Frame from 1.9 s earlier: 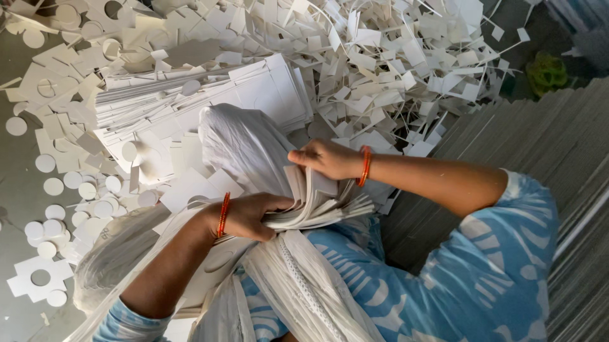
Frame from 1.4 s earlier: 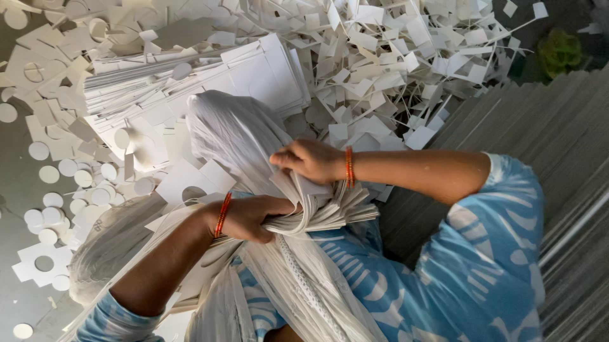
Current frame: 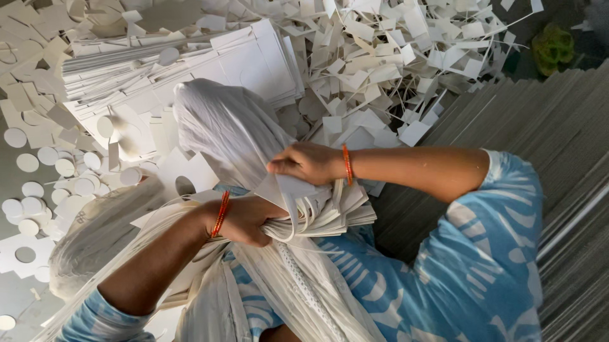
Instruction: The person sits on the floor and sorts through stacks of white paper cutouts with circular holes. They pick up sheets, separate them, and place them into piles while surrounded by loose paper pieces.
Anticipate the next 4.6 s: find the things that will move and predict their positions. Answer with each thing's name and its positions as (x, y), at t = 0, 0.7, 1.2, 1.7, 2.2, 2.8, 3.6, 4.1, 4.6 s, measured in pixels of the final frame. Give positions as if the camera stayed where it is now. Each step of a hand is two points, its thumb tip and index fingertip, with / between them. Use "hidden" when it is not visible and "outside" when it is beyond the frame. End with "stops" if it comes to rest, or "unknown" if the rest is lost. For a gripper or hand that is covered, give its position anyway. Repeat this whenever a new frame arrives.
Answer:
large stack of white die-cut sheets: (211, 249) (215, 252) (209, 243) (207, 254) (206, 248) (207, 253) (198, 238) (203, 247) (202, 249)
left hand: (261, 240)/(279, 227) (274, 253)/(298, 239) (257, 226)/(275, 204) (274, 245)/(282, 225) (270, 199)/(283, 185) (283, 230)/(292, 189) (277, 177)/(286, 163) (282, 208)/(282, 166) (279, 219)/(287, 169)
right hand: (271, 166)/(279, 169) (257, 182)/(277, 184) (319, 176)/(300, 150) (286, 178)/(270, 152) (316, 185)/(289, 110) (303, 171)/(299, 127) (305, 157)/(271, 158) (301, 163)/(282, 153) (297, 171)/(278, 158)

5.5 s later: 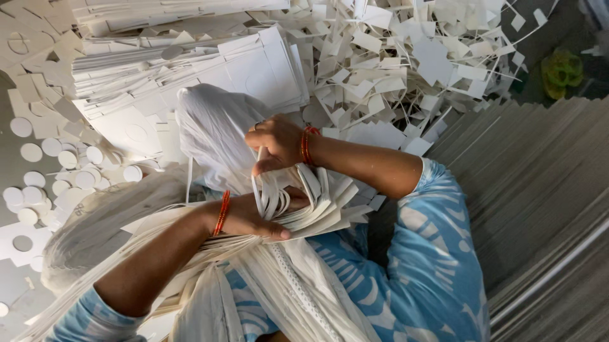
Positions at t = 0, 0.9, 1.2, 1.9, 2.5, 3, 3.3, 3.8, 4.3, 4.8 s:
large stack of white die-cut sheets: (207, 249) (204, 238) (200, 239) (209, 227) (198, 214) (207, 205) (194, 201) (191, 212) (196, 227) (190, 220)
stack of white cross-shaped cutouts: hidden hidden hidden hidden (286, 146) (288, 139) (286, 126) (286, 137) (301, 137) outside
left hand: (291, 240)/(311, 203) (264, 199)/(274, 176) (261, 206)/(265, 180) (268, 170)/(270, 171) (268, 112)/(264, 109) (263, 107)/(263, 90) (221, 111)/(207, 81) (197, 136)/(178, 140) (196, 150)/(179, 155) (182, 147)/(160, 137)
right hand: (256, 177)/(269, 149) (305, 165)/(301, 148) (292, 152)/(298, 143) (302, 126)/(284, 71) (286, 148)/(278, 118) (296, 145)/(272, 114) (276, 129)/(252, 100) (282, 139)/(264, 109) (325, 140)/(325, 108) (380, 32)/outside

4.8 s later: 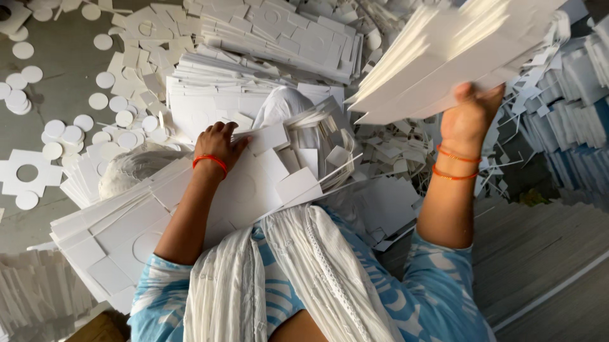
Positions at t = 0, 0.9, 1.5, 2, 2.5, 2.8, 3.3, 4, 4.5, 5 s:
large stack of white die-cut sheets: (219, 201) (206, 197) stops
stack of white cross-shaped cutouts: (447, 62) (302, 120) (302, 117) (326, 117) (327, 114) (329, 117) (332, 118) (329, 117) (320, 113) (298, 124)
left hand: (249, 138)/(233, 126) (289, 131)/(255, 89) (293, 125)/(277, 94) (296, 126)/(280, 106) (295, 126)/(292, 97) (299, 136)/(292, 101) (303, 135)/(295, 120) (311, 131)/(294, 120) (302, 135)/(286, 125) (281, 152)/(273, 146)
right hand: (458, 86)/(481, 46) (318, 132)/(327, 105) (309, 129)/(317, 97) (362, 116)/(359, 85) (348, 119)/(361, 88) (348, 125)/(354, 96) (340, 136)/(356, 98) (333, 126)/(350, 112) (342, 114)/(343, 93) (354, 105)/(351, 86)

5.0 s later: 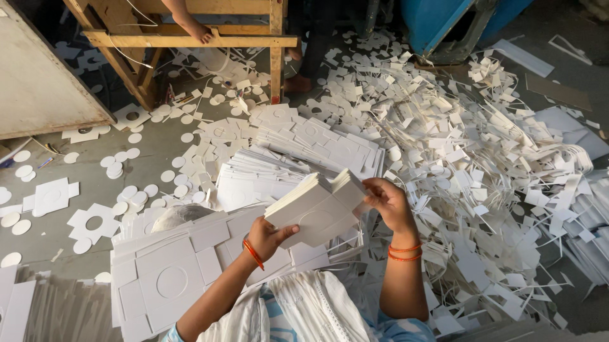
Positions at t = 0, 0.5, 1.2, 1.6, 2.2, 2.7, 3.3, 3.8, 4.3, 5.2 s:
stack of white cross-shaped cutouts: (317, 209) (302, 221) (283, 214) (271, 235) (284, 245) (293, 248) (278, 229) (219, 261) stops
left hand: (299, 230)/(294, 225) (277, 241)/(280, 228) (270, 240)/(267, 235) (264, 262)/(266, 247) (269, 273)/(276, 247) (280, 269)/(287, 254) (259, 242)/(263, 227) (195, 264)/(191, 241) (192, 278)/(152, 258) (207, 299)/(174, 265)
right hand: (366, 199)/(364, 184) (356, 199)/(359, 192) (312, 217)/(311, 193) (302, 222)/(298, 204) (316, 231)/(303, 216) (316, 217)/(316, 196) (304, 210)/(299, 189) (255, 237)/(255, 218) (251, 238)/(254, 222) (242, 238)/(251, 222)

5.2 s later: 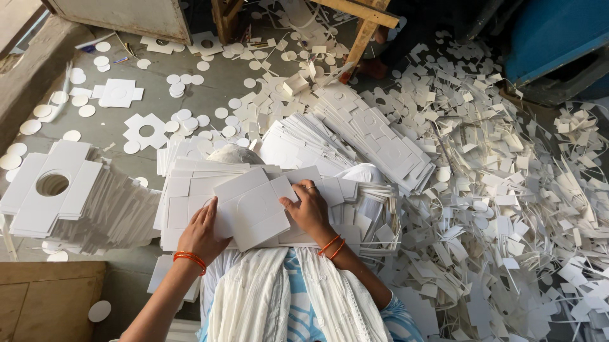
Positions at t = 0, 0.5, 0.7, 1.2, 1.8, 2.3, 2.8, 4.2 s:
stack of white cross-shaped cutouts: (254, 207) (256, 209) (258, 212) (271, 229) (286, 231) (288, 241) (298, 236) (293, 223)
left hand: (229, 240)/(211, 198) (229, 240)/(214, 197) (236, 252)/(211, 199) (231, 266)/(231, 246) (267, 265)/(281, 244) (264, 270)/(280, 251) (275, 261)/(287, 248) (272, 246)/(280, 243)
right hand: (281, 199)/(293, 187) (285, 200)/(288, 190) (295, 202)/(295, 192) (314, 213)/(314, 201) (315, 196)/(312, 206) (310, 201)/(309, 212) (329, 189)/(326, 200) (295, 244)/(307, 210)

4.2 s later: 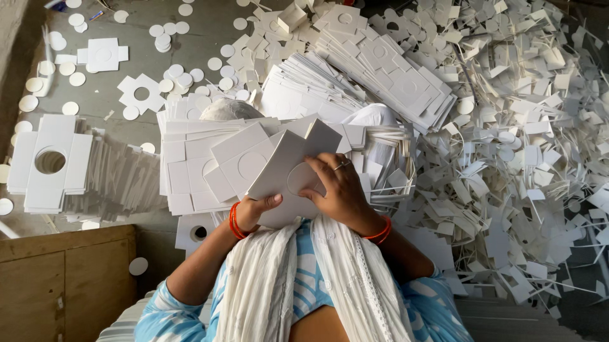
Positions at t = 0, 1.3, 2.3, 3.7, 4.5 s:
stack of white cross-shaped cutouts: (297, 173) (290, 174) (310, 146) (283, 149) (293, 161)
left hand: (279, 198)/(288, 194) (269, 210)/(279, 192) (301, 163)/(312, 144) (274, 186)/(283, 160) (275, 196)/(287, 183)
right hand: (300, 195)/(308, 159) (314, 146)/(317, 137) (315, 156)/(327, 141) (308, 166)/(311, 159) (311, 170)/(316, 144)

